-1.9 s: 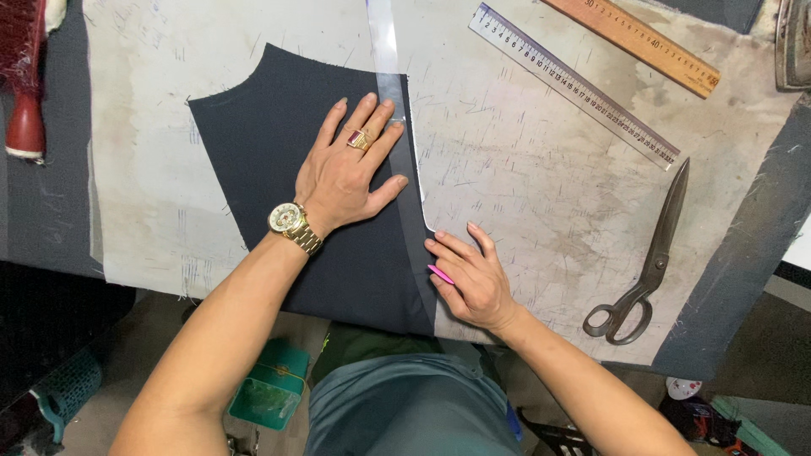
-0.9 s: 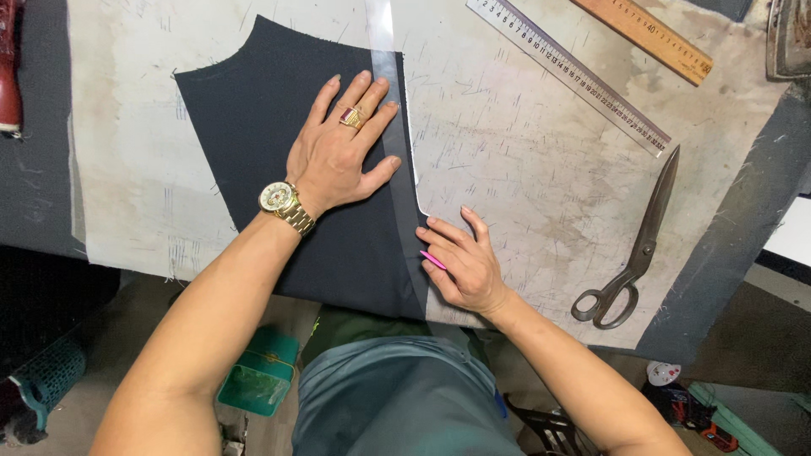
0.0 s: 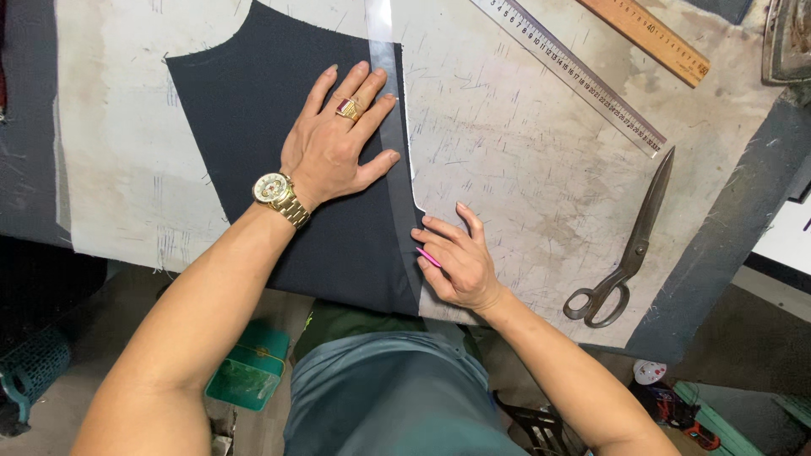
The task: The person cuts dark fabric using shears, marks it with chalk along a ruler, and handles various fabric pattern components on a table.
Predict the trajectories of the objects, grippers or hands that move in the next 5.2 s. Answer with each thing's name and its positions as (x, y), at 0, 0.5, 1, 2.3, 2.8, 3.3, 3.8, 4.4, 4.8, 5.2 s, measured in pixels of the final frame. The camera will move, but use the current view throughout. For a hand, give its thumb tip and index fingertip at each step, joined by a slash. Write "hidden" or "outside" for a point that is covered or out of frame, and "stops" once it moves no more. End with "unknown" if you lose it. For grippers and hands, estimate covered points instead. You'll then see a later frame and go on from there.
clear curved ruler: (393, 132) (392, 133) (394, 133) (394, 135) (389, 138) (379, 135) (379, 137) (383, 140) (199, 136) (140, 273)
pink tailor's chalk: (428, 257) (430, 257) (429, 256) (430, 256) (456, 131) (395, 37) (397, 66) (455, 226) (518, 262) (518, 262)
left hand: (397, 150)/(392, 99) (398, 151)/(392, 99) (397, 150)/(392, 99) (397, 152)/(393, 98) (408, 180)/(391, 94) (401, 179)/(386, 97) (402, 178)/(388, 96) (403, 181)/(384, 95) (222, 161)/(208, 81) (230, 137)/(221, 110)
right hand: (423, 254)/(421, 252) (422, 254)/(423, 254) (423, 253)/(422, 253) (422, 252)/(422, 253) (441, 142)/(454, 120) (391, 28)/(394, 60) (393, 60)/(398, 90) (453, 226)/(450, 236) (576, 292)/(586, 286) (590, 305)/(610, 285)

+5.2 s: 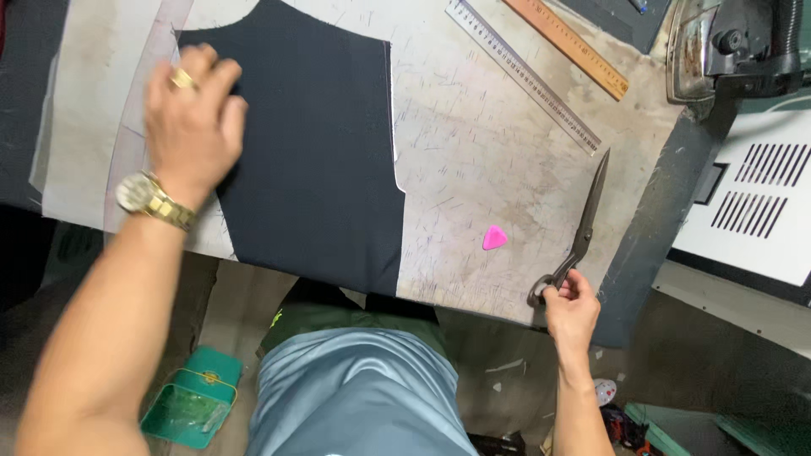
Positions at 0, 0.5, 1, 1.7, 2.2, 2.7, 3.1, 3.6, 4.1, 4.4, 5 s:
large metal shears: (580, 244) (507, 259) (498, 242) (491, 247) (488, 248) (483, 255) (473, 262) (462, 276) (455, 278) (452, 277) (435, 285)
left hand: (239, 98)/(236, 70) (368, 223)/(369, 206) (376, 219)/(371, 204) (374, 220)/(369, 205) (375, 221)/(369, 205) (377, 221)/(371, 206) (377, 221)/(372, 206) (402, 225)/(387, 208) (389, 204)/(392, 192) stops
right hand: (550, 287)/(565, 271) (524, 301)/(520, 308) (515, 273)/(518, 275) (510, 282)/(511, 283) (507, 284)/(509, 285) (497, 289)/(497, 287) (486, 301)/(485, 295) (468, 314)/(469, 312) (460, 317)/(465, 323) (457, 315)/(460, 321) (430, 324)/(433, 323)

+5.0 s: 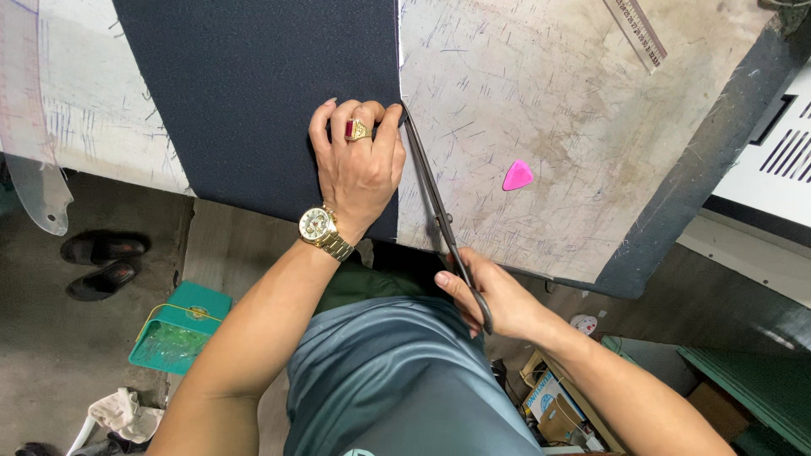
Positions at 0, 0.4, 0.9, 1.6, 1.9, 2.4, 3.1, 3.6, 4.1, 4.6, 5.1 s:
large metal shears: (447, 232) (437, 236) (447, 233) (414, 199) (412, 199) (411, 198) (407, 189) (406, 188) (404, 171) stops
left hand: (392, 127)/(397, 109) (396, 129)/(397, 111) (401, 135)/(391, 141) (396, 133)/(388, 137) stops
right hand: (440, 278)/(442, 275) (427, 282)/(429, 280) (442, 279)/(439, 284) (399, 248)/(400, 251) (395, 246)/(397, 249) (392, 246)/(395, 245) (390, 236)/(392, 239) (389, 241)/(392, 243) (383, 225)/(388, 220) stops

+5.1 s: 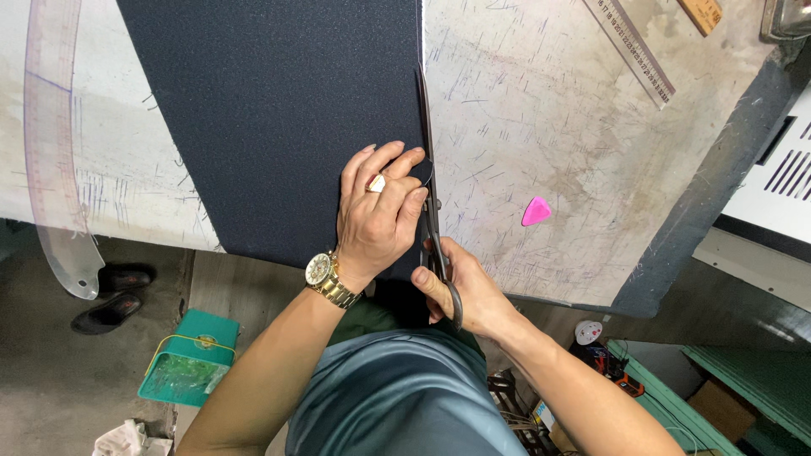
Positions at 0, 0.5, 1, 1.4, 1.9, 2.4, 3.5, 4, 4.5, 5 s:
large metal shears: (433, 212) (431, 212) (431, 207) (429, 194) (426, 193) (427, 164) (424, 148) (422, 131) (424, 129) (423, 112)
left hand: (426, 189)/(418, 188) (425, 186)/(418, 189) (417, 184)/(413, 187) (416, 186)/(411, 188) (411, 184)/(407, 186) (407, 183)/(403, 184) (359, 151)/(364, 155) (369, 153)/(370, 157) stops
right hand: (412, 271)/(415, 260) (411, 266)/(416, 258) (412, 270)/(415, 257) (404, 251)/(409, 242) (404, 247)/(408, 245) (402, 221)/(404, 217) (402, 206)/(404, 204) (393, 184)/(399, 187) (395, 185)/(401, 188) (395, 166)/(402, 173)

